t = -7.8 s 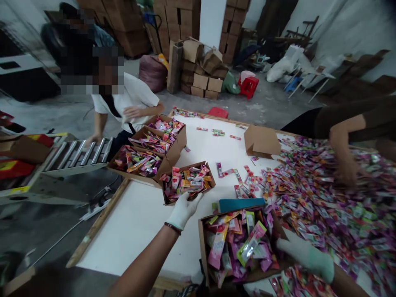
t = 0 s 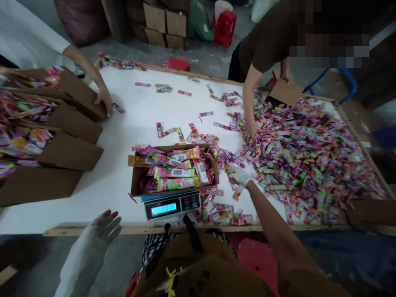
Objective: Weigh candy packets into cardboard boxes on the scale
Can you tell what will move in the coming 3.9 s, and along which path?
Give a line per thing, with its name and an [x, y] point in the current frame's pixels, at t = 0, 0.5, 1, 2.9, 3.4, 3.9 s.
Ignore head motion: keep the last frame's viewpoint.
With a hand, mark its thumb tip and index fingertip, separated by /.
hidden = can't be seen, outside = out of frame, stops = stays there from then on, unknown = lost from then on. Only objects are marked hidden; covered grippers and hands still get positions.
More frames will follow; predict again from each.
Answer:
left hand: [102, 218]/[108, 215] [102, 205]/[108, 198] [112, 221]/[116, 216] [124, 221]/[128, 215] [129, 222]/[133, 216] [120, 221]/[126, 217]
right hand: [225, 172]/[226, 171] [192, 168]/[187, 137] [209, 210]/[204, 198] unknown

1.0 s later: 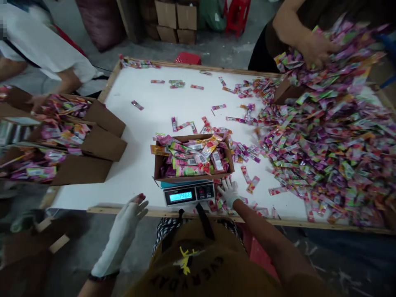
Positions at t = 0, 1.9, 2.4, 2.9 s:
left hand: [138, 200]/[140, 197] [148, 200]/[150, 197] [152, 202]/[154, 199] [144, 201]/[149, 200]

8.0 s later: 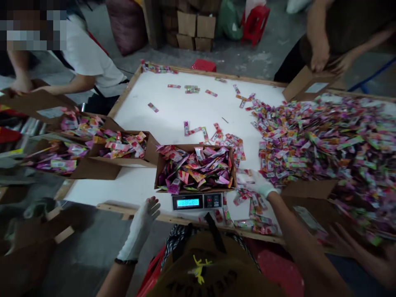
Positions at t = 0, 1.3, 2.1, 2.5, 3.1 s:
small bunch of candy packets: hidden hidden hidden [192, 145] [195, 157]
left hand: [149, 200]/[155, 199] [139, 194]/[144, 192] [147, 199]/[151, 197] [146, 201]/[152, 199] unknown
right hand: [243, 174]/[244, 166] [251, 174]/[260, 150] [202, 154]/[208, 145] [188, 150]/[188, 149] [204, 154]/[201, 156]

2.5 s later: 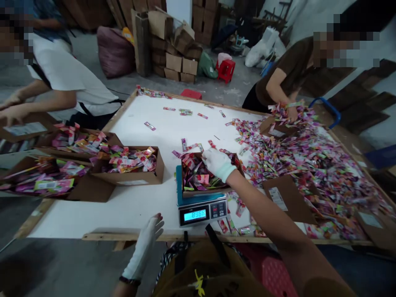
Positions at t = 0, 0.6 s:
small bunch of candy packets: [207, 153] [227, 156]
right hand: [206, 158]/[203, 158] [234, 152]/[231, 154]

